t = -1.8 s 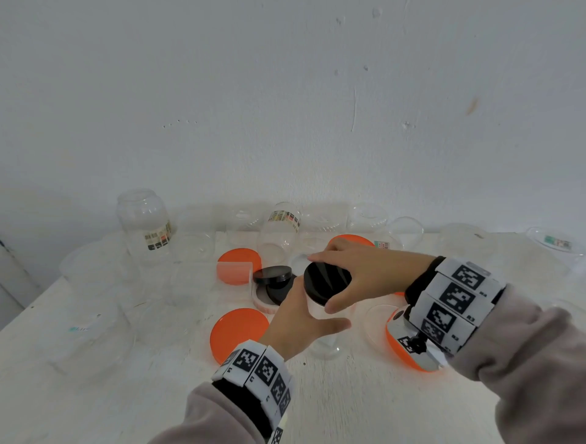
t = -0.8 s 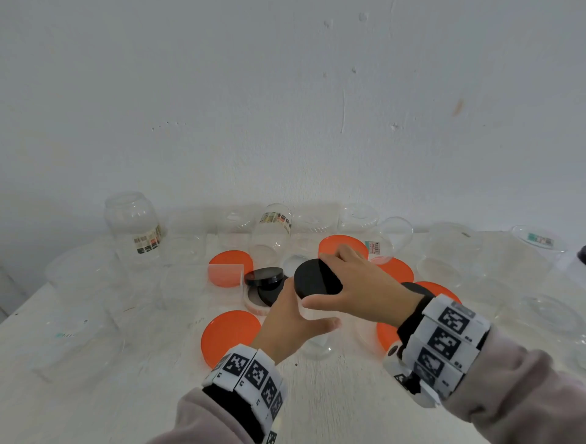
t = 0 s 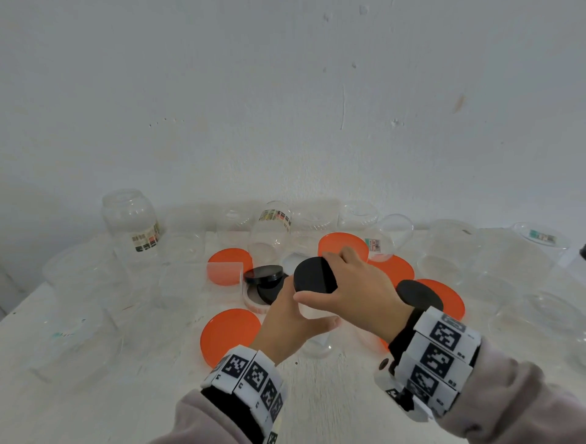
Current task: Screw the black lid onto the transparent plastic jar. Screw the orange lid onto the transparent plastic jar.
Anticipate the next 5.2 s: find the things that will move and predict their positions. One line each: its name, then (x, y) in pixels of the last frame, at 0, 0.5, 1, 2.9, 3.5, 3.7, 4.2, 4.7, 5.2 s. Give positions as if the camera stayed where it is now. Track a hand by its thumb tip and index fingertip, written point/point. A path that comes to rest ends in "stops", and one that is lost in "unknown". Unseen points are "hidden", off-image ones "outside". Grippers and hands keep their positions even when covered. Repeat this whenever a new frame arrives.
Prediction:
small black lid: (316, 278) (318, 281) (337, 284) (479, 196) stops
slim transparent plastic jar: (315, 325) (317, 326) (333, 324) (471, 219) stops
orange lid: (230, 336) (230, 336) (230, 336) (230, 336) (230, 336) (230, 336) (241, 344) (252, 347) (272, 323)
wide transparent plastic jar: (537, 327) (537, 327) (537, 327) (537, 327) (537, 327) (537, 327) (537, 327) (518, 329) (376, 312)
left hand: (340, 319)/(316, 269) (341, 320)/(315, 270) (326, 344)/(315, 282) unknown
right hand: (294, 295)/(318, 261) (304, 302)/(307, 260) (320, 309)/(322, 257) (465, 220)/(477, 211) (481, 242)/(494, 224) (487, 268)/(501, 251) (501, 310)/(523, 283) (480, 328)/(501, 278) (360, 334)/(376, 280)

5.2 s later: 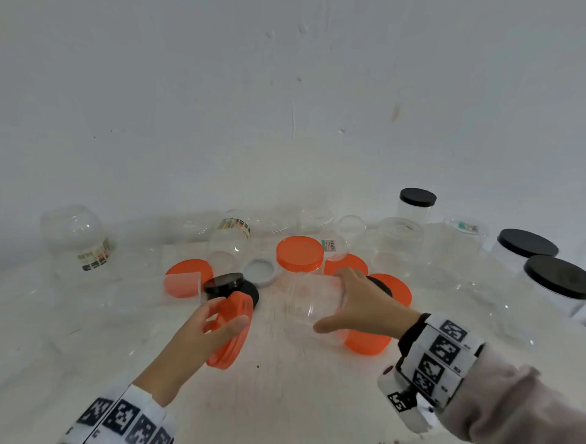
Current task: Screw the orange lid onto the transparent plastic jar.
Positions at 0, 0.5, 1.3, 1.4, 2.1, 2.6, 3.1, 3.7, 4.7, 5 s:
orange lid: (231, 330) (222, 315) (246, 301) (255, 304) (274, 309) (260, 320) (264, 319) (266, 320) (269, 323) (270, 325)
wide transparent plastic jar: (314, 302) (267, 315) (275, 322) (277, 327) (274, 339) (262, 346) (265, 348) (268, 347) (271, 351) (271, 352)
left hand: (248, 313)/(232, 293) (230, 298)/(225, 283) (267, 298)/(245, 269) (277, 306)/(248, 270) (300, 331)/(266, 271) (268, 364)/(251, 297) (270, 356)/(250, 298) (274, 356)/(249, 296) (273, 361)/(256, 300) (275, 362)/(257, 300)
right hand: (313, 329)/(328, 277) (253, 342)/(271, 292) (273, 355)/(282, 297) (277, 361)/(281, 296) (273, 359)/(279, 301) (311, 293)/(308, 268) (256, 347)/(235, 290) (263, 347)/(232, 298) (253, 350)/(240, 293) (262, 351)/(237, 298)

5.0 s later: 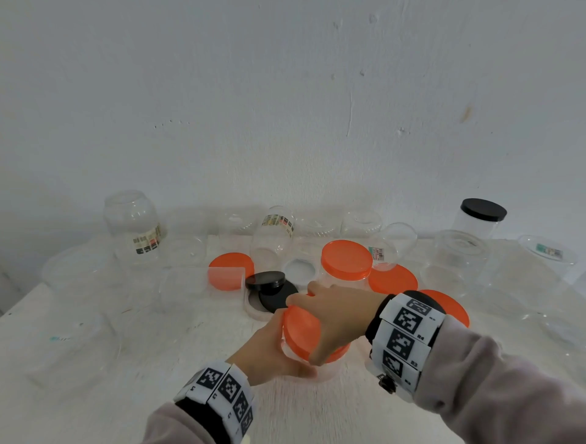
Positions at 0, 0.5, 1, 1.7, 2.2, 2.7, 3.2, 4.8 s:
right hand: (308, 361)/(283, 300) (322, 363)/(276, 308) (295, 364)/(297, 297) (304, 359)/(292, 301) (310, 367)/(288, 299) (319, 359)/(287, 301) (317, 362)/(287, 301) (302, 359)/(304, 297)

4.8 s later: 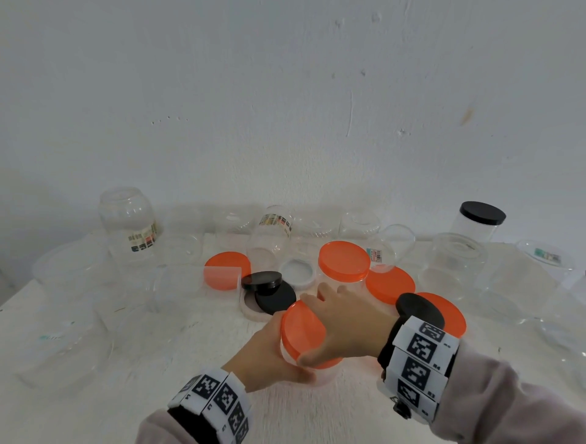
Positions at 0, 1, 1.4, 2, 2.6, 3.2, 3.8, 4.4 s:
orange lid: (310, 335) hidden hidden hidden (322, 205) (327, 227) stops
wide transparent plastic jar: (310, 364) hidden hidden hidden (320, 227) (324, 244) stops
wide transparent plastic jar: (317, 228) (317, 228) hidden hidden (426, 242) (451, 305) (476, 319) (485, 333)

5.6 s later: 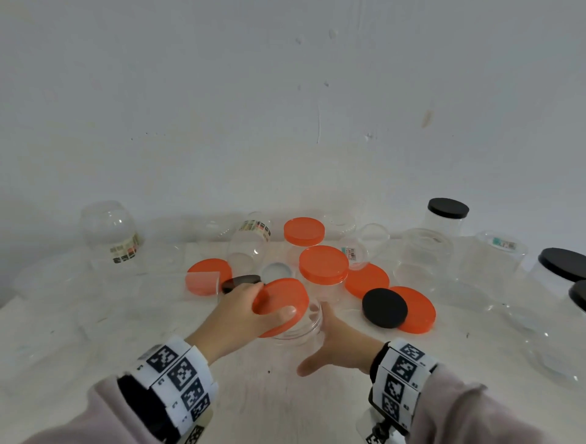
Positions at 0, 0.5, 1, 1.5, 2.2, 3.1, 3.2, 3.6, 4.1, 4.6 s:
orange lid: (280, 307) (296, 312) (291, 317) (288, 325) (295, 318) stops
wide transparent plastic jar: (298, 334) (295, 345) (289, 349) (286, 353) (292, 346) stops
left hand: (298, 308)/(278, 305) (315, 326)/(284, 277) (301, 355)/(261, 276) (293, 362)/(273, 298) (300, 354)/(284, 294) stops
right hand: (293, 371)/(305, 301) (297, 368)/(299, 304) (300, 346)/(300, 277) (298, 357)/(263, 295) (283, 341)/(278, 289) (295, 341)/(265, 288) (288, 340)/(269, 291) (293, 342)/(267, 289) (295, 339)/(270, 286) (295, 344)/(273, 285)

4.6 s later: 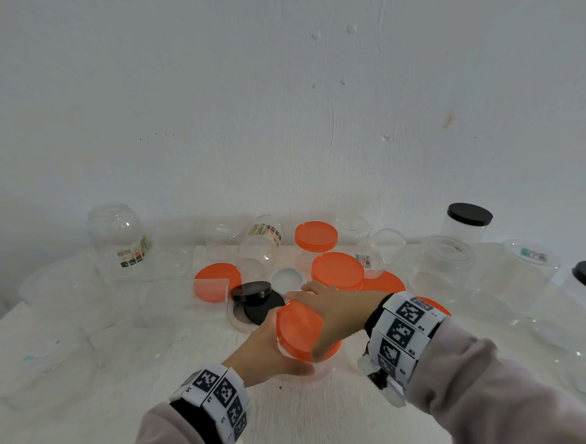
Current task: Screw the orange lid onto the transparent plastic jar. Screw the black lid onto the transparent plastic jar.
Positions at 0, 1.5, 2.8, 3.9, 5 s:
orange lid: (308, 331) (308, 328) (312, 321) (315, 306) (315, 306)
wide transparent plastic jar: (306, 363) (308, 360) (310, 346) (320, 334) (320, 334)
small black lid: (403, 315) (403, 315) (403, 315) (403, 315) (391, 299)
tall transparent jar with sticker: (378, 251) (378, 251) (377, 250) (447, 258) (458, 303)
left hand: (316, 368)/(296, 303) (320, 370)/(293, 304) (318, 364)/(298, 300) (398, 332)/(391, 278) (406, 293)/(380, 276)
right hand: (310, 362)/(286, 296) (297, 356)/(301, 295) (382, 275)/(350, 241) (444, 268)/(478, 244) (495, 346)/(466, 335)

